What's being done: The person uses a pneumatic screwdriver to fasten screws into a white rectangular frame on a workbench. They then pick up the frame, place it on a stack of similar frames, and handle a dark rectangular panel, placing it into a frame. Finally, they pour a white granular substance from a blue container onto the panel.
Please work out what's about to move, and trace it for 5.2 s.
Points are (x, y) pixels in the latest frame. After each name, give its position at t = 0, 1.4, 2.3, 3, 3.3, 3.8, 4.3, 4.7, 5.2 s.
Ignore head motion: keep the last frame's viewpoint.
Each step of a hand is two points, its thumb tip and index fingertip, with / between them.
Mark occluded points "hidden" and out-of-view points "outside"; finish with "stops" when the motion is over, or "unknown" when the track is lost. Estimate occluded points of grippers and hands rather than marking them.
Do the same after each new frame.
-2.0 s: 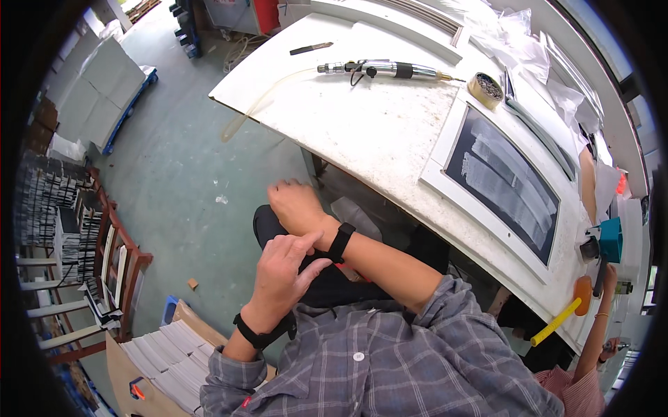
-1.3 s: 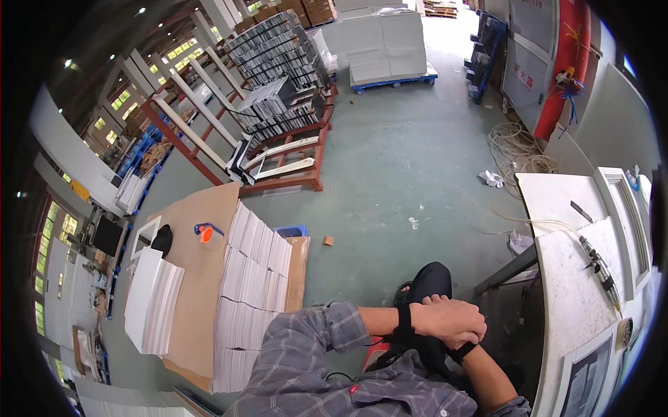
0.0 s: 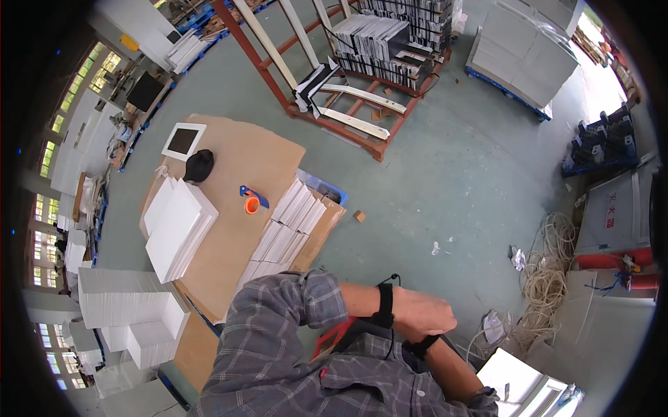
black wrist strap device with cable: (421, 345) (490, 164) (346, 134) hidden hidden hidden (364, 82) (303, 106) (313, 117)
black wrist strap device with cable: (384, 305) (442, 209) (334, 192) (338, 132) (343, 99) (346, 93) (353, 116) (316, 112) (325, 122)
left hand: (438, 330)/(436, 323) (496, 161)/(468, 145) (349, 137)/(336, 136) (343, 100)/(334, 97) (355, 92)/(347, 90) (358, 88)/(352, 87) (363, 90)/(354, 87) (311, 106)/(304, 117) (330, 114)/(324, 124)
right hand: (380, 315)/(382, 307) (440, 112)/(434, 118) (361, 142)/(357, 142) (319, 85)/(309, 85) (326, 74)/(320, 79) (330, 71)/(324, 71) (309, 87)/(308, 89) (316, 89)/(305, 84) (323, 100)/(315, 97)

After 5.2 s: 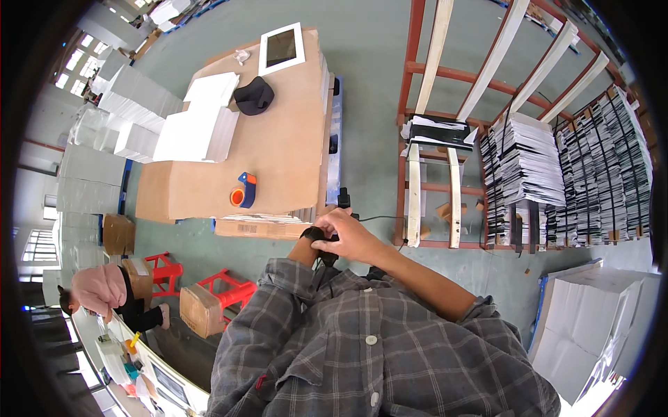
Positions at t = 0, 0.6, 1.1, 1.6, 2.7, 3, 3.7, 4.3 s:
black wrist strap device with cable: (343, 199) (346, 218) (334, 250) (372, 233) (358, 246) (411, 231) (409, 256) (411, 261)
black wrist strap device with cable: (318, 240) (326, 252) (326, 275) (330, 273) (343, 251) (386, 233) (386, 246) (391, 250)
left hand: (353, 220)/(345, 215) (351, 241)/(347, 238) (345, 257)/(344, 256) (337, 251)/(330, 235) (329, 285)/(339, 263) (339, 340)/(357, 323) (298, 290)/(300, 276) (351, 325)/(367, 314)
right hand: (317, 246)/(324, 227) (323, 257)/(328, 238) (339, 277)/(343, 255) (361, 238)/(359, 240) (353, 255)/(358, 242) (396, 233)/(400, 233) (388, 257)/(396, 256) (392, 268)/(400, 261)

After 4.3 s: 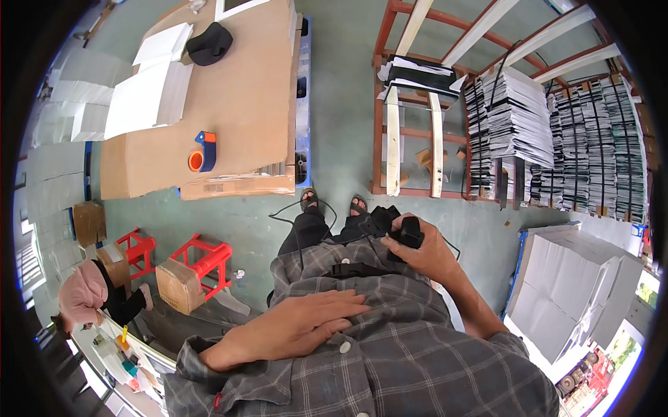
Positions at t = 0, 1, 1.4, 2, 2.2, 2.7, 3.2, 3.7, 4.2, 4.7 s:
black wrist strap device with cable: (408, 232) (366, 237) (359, 237) (357, 241) (351, 239) (347, 235) (344, 217) (347, 213) (354, 219) (373, 220)
left hand: (348, 325)/(364, 307) (156, 201)/(116, 107) unknown
right hand: (386, 242)/(394, 231) (363, 260)/(371, 248) (358, 262)/(362, 244) (355, 268)/(361, 252) (351, 264)/(361, 248) (348, 265)/(360, 243) (344, 242)/(350, 227) (349, 230)/(353, 220) (359, 241)/(361, 226) (364, 241)/(373, 225)

